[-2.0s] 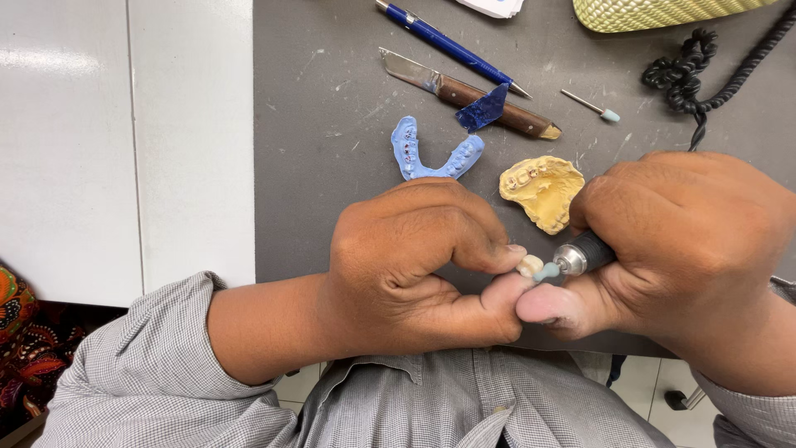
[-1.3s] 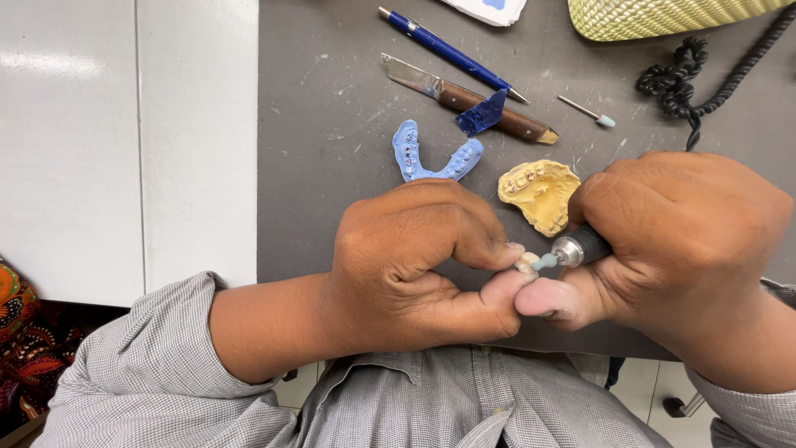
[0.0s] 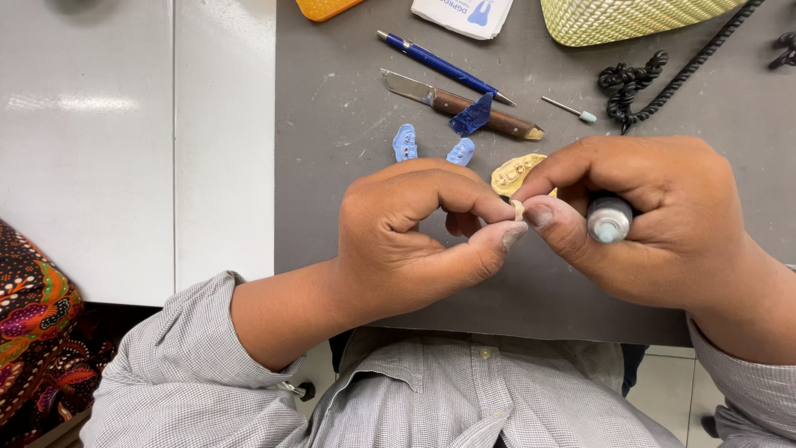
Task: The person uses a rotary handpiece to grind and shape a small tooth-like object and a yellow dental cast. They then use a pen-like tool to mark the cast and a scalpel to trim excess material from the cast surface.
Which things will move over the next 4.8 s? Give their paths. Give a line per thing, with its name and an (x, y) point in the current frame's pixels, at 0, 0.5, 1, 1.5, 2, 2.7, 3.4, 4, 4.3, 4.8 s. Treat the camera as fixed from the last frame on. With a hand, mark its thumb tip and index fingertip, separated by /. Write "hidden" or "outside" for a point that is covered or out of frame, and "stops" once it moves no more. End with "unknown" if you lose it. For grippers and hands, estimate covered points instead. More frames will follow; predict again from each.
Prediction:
black rotary handpiece: (609, 217) (615, 233) (599, 231) (571, 217) (560, 218) (554, 218) stops
small white tooth crown: (516, 209) (516, 208) (506, 220) (507, 223) (504, 225) (499, 220) stops
left hand: (510, 232)/(498, 213) (508, 229)/(494, 213) (495, 248)/(482, 226) (508, 251)/(476, 234) (506, 242)/(470, 235) (500, 240)/(468, 234) stops
right hand: (529, 208)/(534, 197) (530, 213)/(541, 188) (523, 247)/(563, 205) (493, 273)/(573, 208) (489, 268)/(580, 216) (485, 268)/(578, 218) (477, 270)/(579, 222) stops

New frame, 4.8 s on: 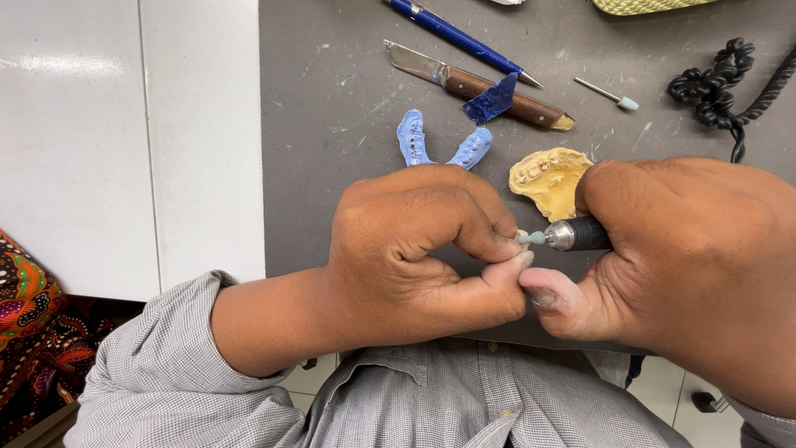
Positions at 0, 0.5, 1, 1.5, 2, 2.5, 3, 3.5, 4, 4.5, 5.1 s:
black rotary handpiece: (587, 234) (585, 233) (598, 220) (669, 332) (671, 245) (610, 167) (590, 176) (662, 169) (654, 230) (630, 261) (642, 234)
small white tooth crown: (522, 238) (520, 237) (530, 245) (532, 253) (565, 192) (524, 179) (530, 191) (536, 204) (543, 218) (520, 230) (523, 219)
yellow dental cast: (550, 180) (550, 180) (550, 180) (550, 180) (550, 180) (529, 177) (550, 190) (565, 171) (558, 217) (550, 244) (552, 238)
left hand: (519, 261)/(482, 254) (517, 262)/(480, 256) (515, 275)/(484, 262) (502, 274)/(491, 271) (510, 283)/(528, 212) (532, 252)/(508, 176) (541, 252)/(501, 174) (543, 250)/(534, 171) (521, 237)/(557, 175) (504, 250)/(532, 196) (506, 241)/(531, 183)
right hand: (500, 293)/(615, 239) (495, 293)/(615, 237) (503, 286)/(614, 212) (542, 313)/(567, 237) (567, 206)/(604, 182) (551, 178)/(548, 157) (538, 189)/(535, 163) (558, 192)/(573, 149) (563, 237)/(583, 196) (535, 285)/(564, 213) (564, 274)/(582, 195)

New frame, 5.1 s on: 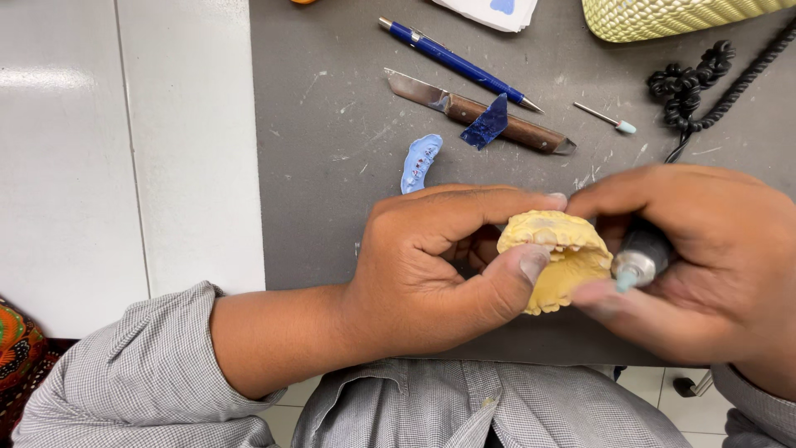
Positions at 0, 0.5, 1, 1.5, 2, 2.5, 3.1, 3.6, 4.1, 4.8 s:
black rotary handpiece: (644, 251) (724, 135) (752, 233) (769, 261) (701, 324) (661, 318) (587, 323) (577, 323) (580, 316) (577, 323)
small white tooth crown: (544, 239) (516, 226) (526, 242) (532, 233) (527, 208) (517, 217) (516, 235) stops
yellow dental cast: (556, 255) (539, 245) (548, 248) (554, 256) (544, 230) (532, 231) (521, 228) stops
spare grinding bur with pale blue tip: (604, 118) (604, 118) (594, 132) (581, 143) stops
left hand: (530, 260)/(547, 204) (511, 244)/(527, 206) (521, 262)/(524, 218) (530, 265)/(538, 215) (527, 243)/(555, 179) (528, 231)/(553, 181) (518, 257)/(516, 174) (514, 255)/(508, 172) (514, 245)/(510, 173) (509, 258)/(512, 186)
right hand: (574, 290)/(584, 215) (708, 143)/(684, 136) (707, 196)/(701, 150) (698, 273)/(675, 217) (611, 354)/(640, 266) (637, 329)/(625, 248) (561, 354)/(585, 297) (554, 352)/(563, 296) (554, 348)/(572, 292) (551, 354)/(565, 299)

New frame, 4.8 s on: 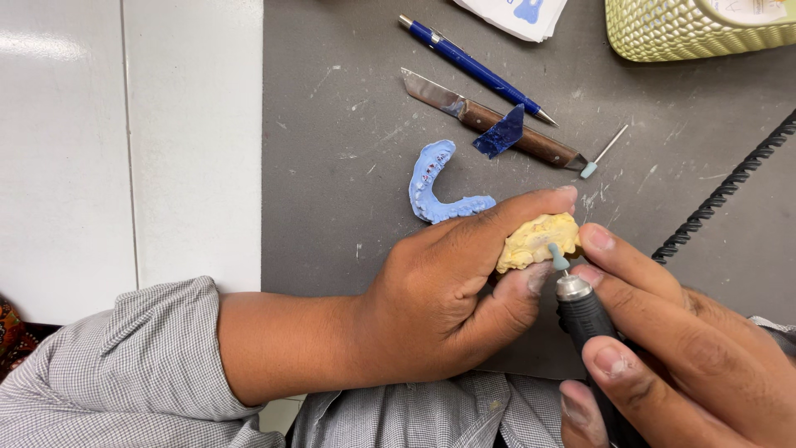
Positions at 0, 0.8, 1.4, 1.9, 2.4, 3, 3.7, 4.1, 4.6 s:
left hand: (533, 278)/(545, 201) (538, 275)/(546, 200) (538, 271)/(546, 200) (532, 275)/(546, 200) (534, 278)/(548, 199) (537, 280)/(550, 199) (535, 277)/(549, 204) (543, 260)/(553, 203) (543, 265)/(557, 193)
right hand: (563, 374)/(590, 326) (561, 366)/(577, 325) (551, 363)/(571, 326) (556, 365)/(582, 330) (560, 369)/(579, 328) (559, 368)/(577, 327) (558, 367)/(560, 325) (568, 380)/(585, 323) (558, 370)/(581, 319)

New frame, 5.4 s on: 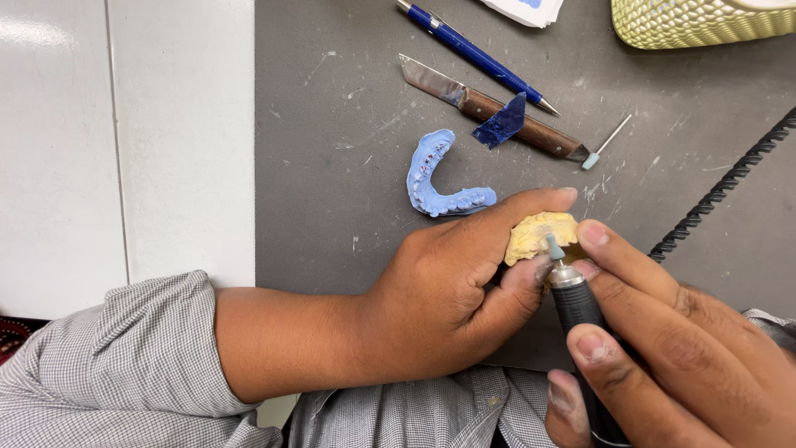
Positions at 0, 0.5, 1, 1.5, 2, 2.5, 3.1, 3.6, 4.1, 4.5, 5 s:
black rotary handpiece: (588, 340) (597, 338) (602, 337) (600, 340) (636, 349) (635, 339) (595, 333) (590, 332) (585, 330) (584, 330) (596, 335)
small white tooth crown: (542, 244) (547, 244) (549, 244) (551, 245) (529, 222) (537, 229) (536, 234) (539, 236) stops
left hand: (547, 263)/(553, 196) (546, 262)/(557, 193) (545, 264)/(557, 195) (548, 264)/(559, 197) (534, 238)/(575, 205) (542, 251)/(571, 204) (541, 254)/(554, 195) (536, 257)/(555, 183) stops
right hand: (559, 361)/(582, 321) (559, 359)/(586, 319) (571, 366)/(594, 312) (564, 365)/(593, 319) (654, 332)/(603, 268) (601, 369)/(620, 314) (569, 364)/(591, 316) (559, 357)/(589, 313) (550, 357)/(573, 314) (551, 352)/(581, 318) (560, 362)/(588, 310)

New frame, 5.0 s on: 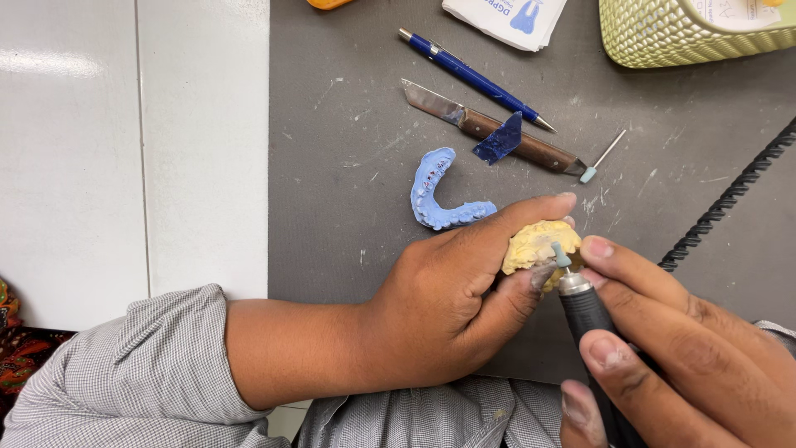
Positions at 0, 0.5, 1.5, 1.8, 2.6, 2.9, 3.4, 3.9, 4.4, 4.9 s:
black rotary handpiece: (599, 346) (593, 349) (583, 352) (583, 353) (585, 347) (602, 341) (596, 353) (594, 365) (591, 365) (586, 366)
small white tooth crown: (544, 254) (542, 256) (542, 256) (542, 255) (540, 253) (542, 247) (542, 260) (540, 271) stops
right hand: (566, 373)/(590, 322) (560, 373)/(585, 332) (559, 373)/(573, 329) (556, 369)/(573, 330) (550, 368)/(571, 333) (564, 367)/(589, 320) (558, 375)/(583, 336) (570, 373)/(577, 341) (570, 381)/(569, 341) (557, 380)/(568, 336)

